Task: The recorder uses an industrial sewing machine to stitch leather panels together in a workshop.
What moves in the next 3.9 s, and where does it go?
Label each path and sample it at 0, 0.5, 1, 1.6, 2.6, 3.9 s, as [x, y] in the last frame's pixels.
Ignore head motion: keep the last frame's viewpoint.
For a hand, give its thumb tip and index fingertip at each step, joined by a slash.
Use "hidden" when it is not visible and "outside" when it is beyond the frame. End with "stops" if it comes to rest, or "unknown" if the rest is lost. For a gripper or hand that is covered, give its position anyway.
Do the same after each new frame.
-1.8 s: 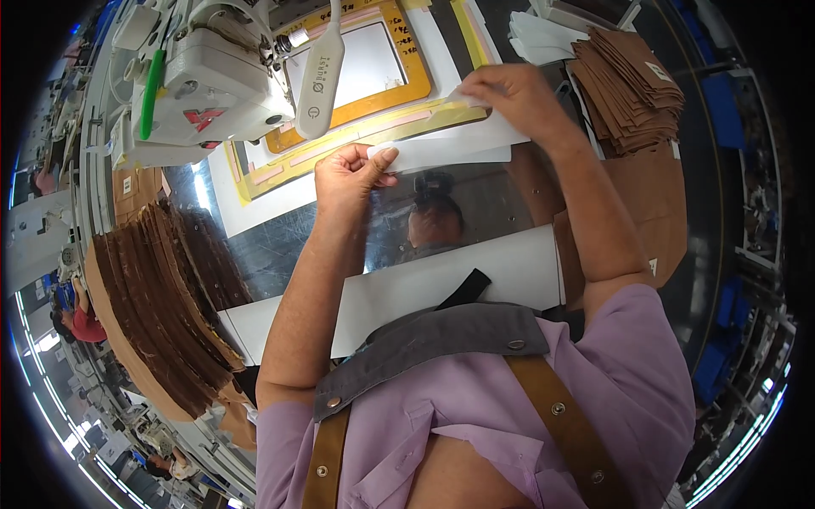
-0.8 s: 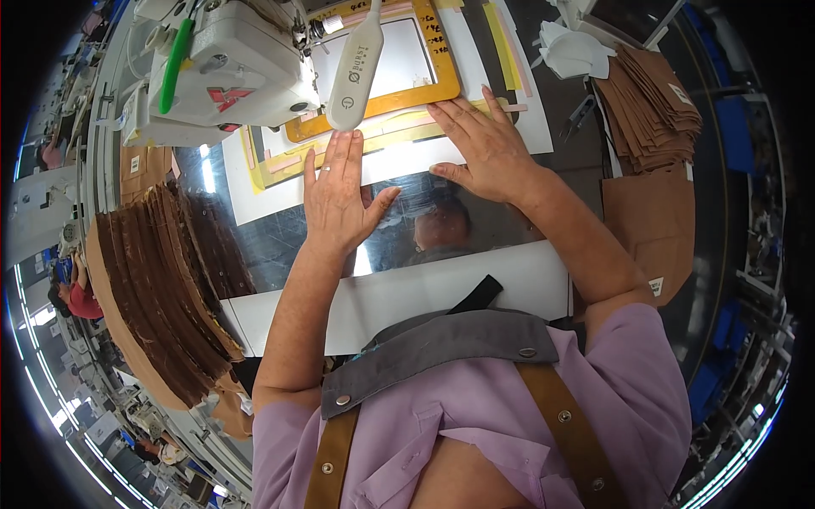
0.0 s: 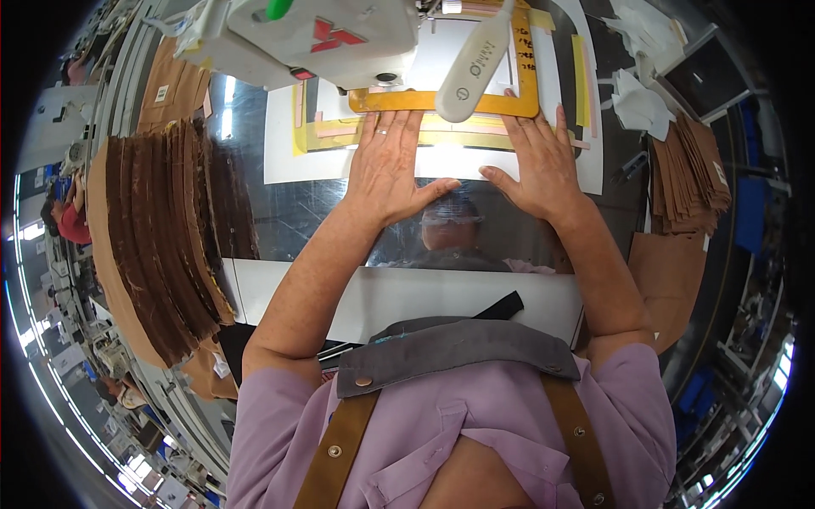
large brown panel: [104, 255] [104, 255] [104, 255] [102, 241] [442, 226] [449, 207]
left hand: [459, 184]/[415, 107] [451, 165]/[404, 97] [358, 152]/[314, 115] [118, 219]/[116, 220] [391, 233]/[372, 199] [345, 134]/[334, 134]
right hand: [481, 170]/[507, 110] [485, 164]/[506, 106] [524, 147]/[547, 104] [543, 170]/[548, 137] [541, 197]/[537, 182] [532, 131]/[549, 140]

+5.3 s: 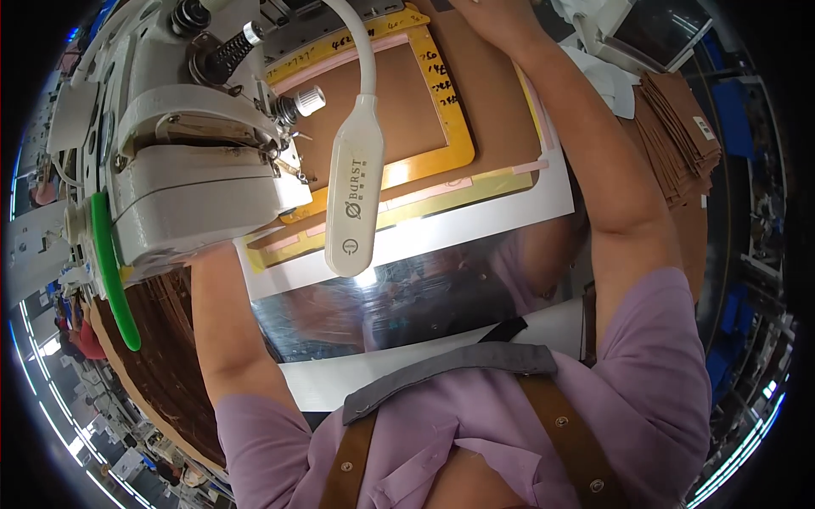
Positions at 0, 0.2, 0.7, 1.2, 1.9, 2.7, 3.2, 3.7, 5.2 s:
small brown pocket piece with white label: [688, 115] [688, 115] [688, 115] [688, 115] [688, 115] [688, 115] [688, 115] [690, 123] [477, 196]
left hand: [236, 199]/[220, 189] [264, 230]/[243, 213] [316, 255]/[270, 226] [315, 251]/[266, 219] [303, 254]/[254, 225] [300, 253]/[265, 222] [296, 250]/[265, 219] [283, 253]/[255, 228] [423, 281]/[429, 265]
right hand: outside [507, 119]/[507, 85] [522, 189]/[523, 146] [525, 182]/[533, 140] [513, 191]/[522, 145] [511, 194]/[519, 151] [516, 187]/[523, 148] [671, 131]/[680, 123] [423, 157]/[429, 147]

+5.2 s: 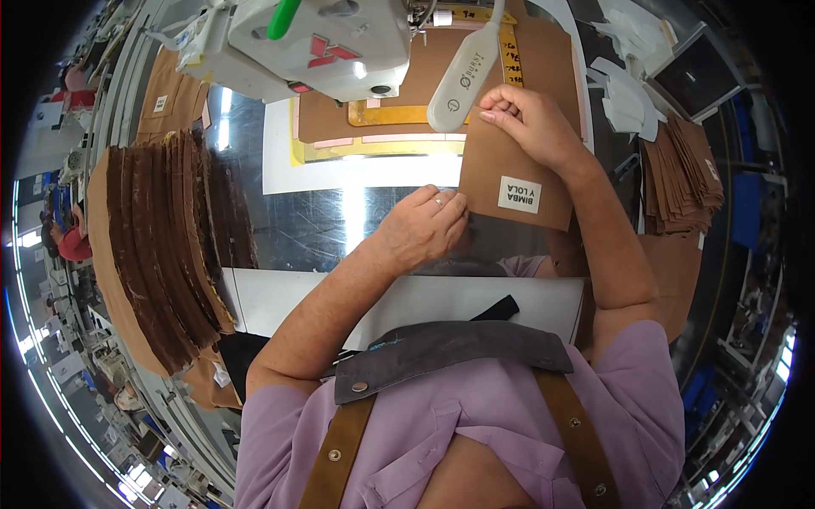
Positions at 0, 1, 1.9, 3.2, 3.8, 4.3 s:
small brown pocket piece with white label: [520, 159] [442, 81] [440, 68] [424, 72] [428, 93] [428, 93]
left hand: [451, 221]/[463, 206] [325, 89]/[324, 82] [377, 44]/[371, 38] [335, 126]/[328, 116] [396, 137]/[393, 106] [404, 141]/[383, 104]
right hand: [485, 113]/[491, 108] [383, 40]/[383, 37] [411, 39]/[404, 34] [384, 68]/[382, 52] [410, 80]/[407, 49] [398, 87]/[402, 43]

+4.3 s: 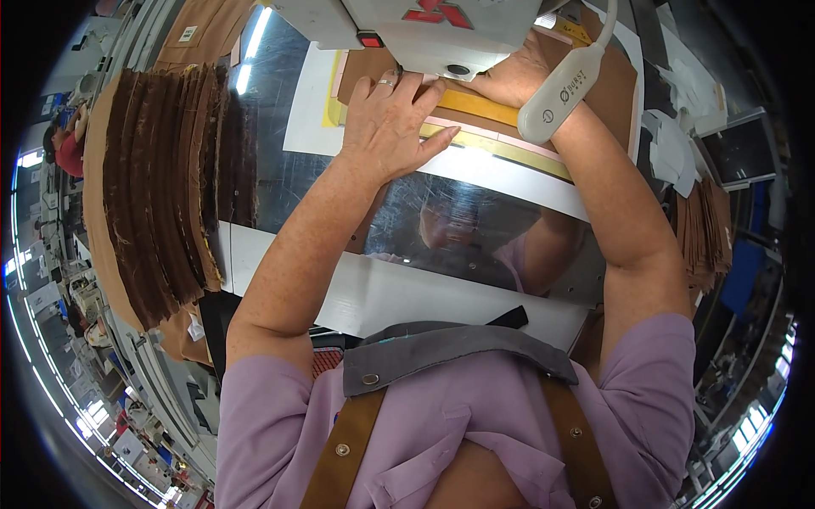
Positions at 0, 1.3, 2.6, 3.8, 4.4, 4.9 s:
left hand: [448, 128]/[434, 84] [476, 134]/[452, 86] [473, 133]/[453, 88] [483, 136]/[459, 91] [478, 136]/[458, 91] [472, 136]/[449, 89]
right hand: [451, 70]/[465, 26] [466, 62]/[475, 38] [459, 61]/[471, 34] [448, 71]/[454, 43] [451, 69]/[460, 45] [452, 60]/[462, 35]

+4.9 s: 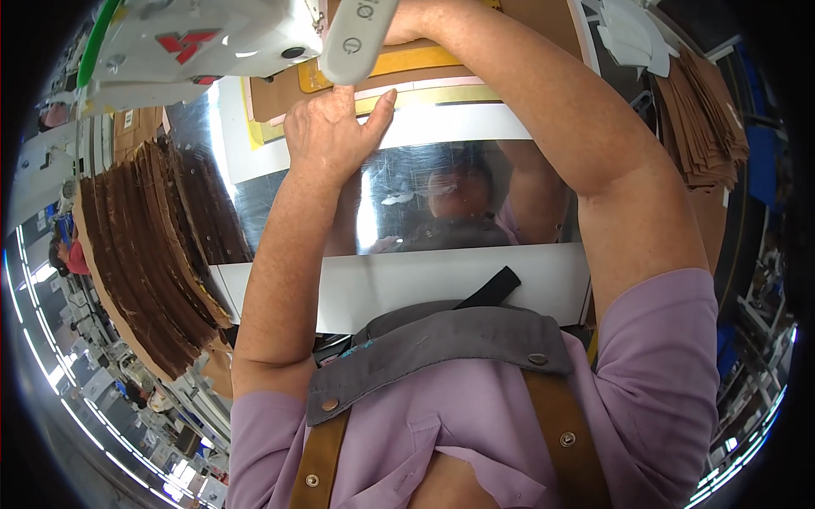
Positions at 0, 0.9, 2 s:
left hand: [391, 99]/[351, 64] [365, 103]/[331, 66] [378, 100]/[339, 63]
right hand: [328, 38]/[335, 9] [329, 46]/outside [337, 39]/outside

